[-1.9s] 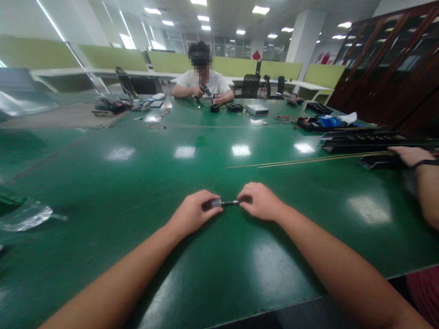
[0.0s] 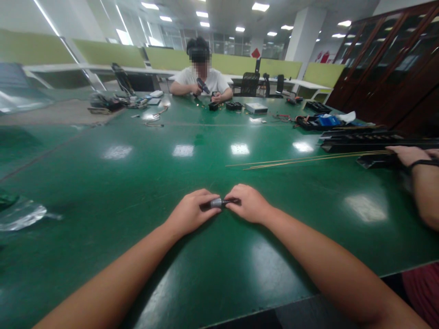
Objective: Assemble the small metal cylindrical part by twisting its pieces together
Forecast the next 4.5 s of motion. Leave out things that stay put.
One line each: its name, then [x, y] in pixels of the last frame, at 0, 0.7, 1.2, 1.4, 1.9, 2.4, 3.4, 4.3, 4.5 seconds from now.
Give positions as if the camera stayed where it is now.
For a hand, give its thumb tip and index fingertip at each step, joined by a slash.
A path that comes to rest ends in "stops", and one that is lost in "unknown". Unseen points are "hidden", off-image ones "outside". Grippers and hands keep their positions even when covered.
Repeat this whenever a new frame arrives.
small black cylindrical cap: [233, 200] [235, 200] [238, 200] [239, 200] [242, 198] [246, 198] [233, 200] stops
right hand: [227, 205]/[226, 203] [230, 206]/[229, 203] [232, 205]/[230, 203] [233, 205]/[231, 203] [236, 204]/[234, 202] [241, 202]/[239, 201] [228, 206]/[225, 202] stops

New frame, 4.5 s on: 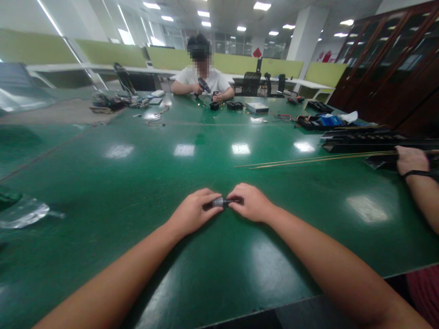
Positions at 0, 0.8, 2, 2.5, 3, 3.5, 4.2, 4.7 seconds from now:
small black cylindrical cap: [235, 200] [238, 200] [245, 198] [250, 193] [233, 200] [234, 201] stops
right hand: [230, 205]/[228, 202] [232, 205]/[230, 203] [239, 203]/[236, 201] [246, 198]/[243, 197] [228, 204]/[226, 203] [229, 208]/[226, 201] [229, 205]/[227, 203] [231, 206]/[229, 204]

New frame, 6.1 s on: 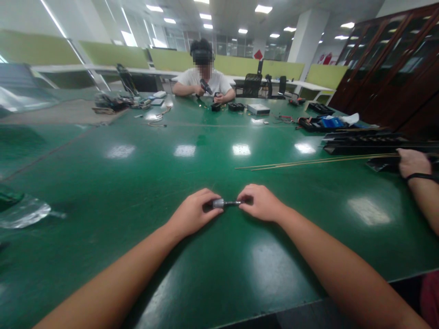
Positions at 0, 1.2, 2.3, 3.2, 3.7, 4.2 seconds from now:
small black cylindrical cap: [246, 201] [235, 203] [237, 202] [240, 203] [242, 203] [244, 203]
right hand: [241, 206]/[239, 204] [230, 209]/[226, 203] [231, 208]/[229, 205] [234, 208]/[231, 206] [236, 209]/[234, 206] [238, 208]/[236, 206]

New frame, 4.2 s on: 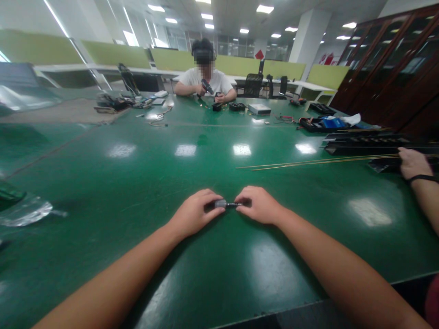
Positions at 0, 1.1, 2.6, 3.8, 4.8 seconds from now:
right hand: [238, 208]/[236, 206] [233, 208]/[231, 206] [229, 209]/[227, 206] [232, 211]/[231, 208] [238, 210]/[236, 208]

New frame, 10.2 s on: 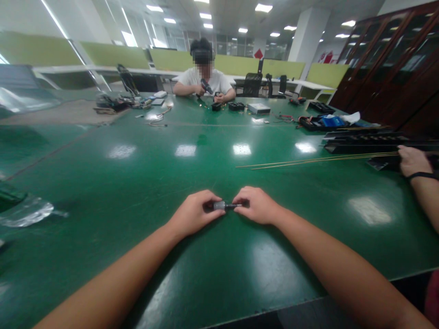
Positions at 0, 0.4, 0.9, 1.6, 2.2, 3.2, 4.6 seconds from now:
small black cylindrical cap: [242, 204] [243, 204] [245, 203] [247, 202] [252, 198] [236, 204] [238, 204]
right hand: [236, 209]/[234, 207] [237, 209]/[235, 207] [239, 209]/[237, 207] [242, 208]/[240, 206] [249, 205]/[246, 203] [232, 212]/[229, 204] [232, 209]/[230, 207]

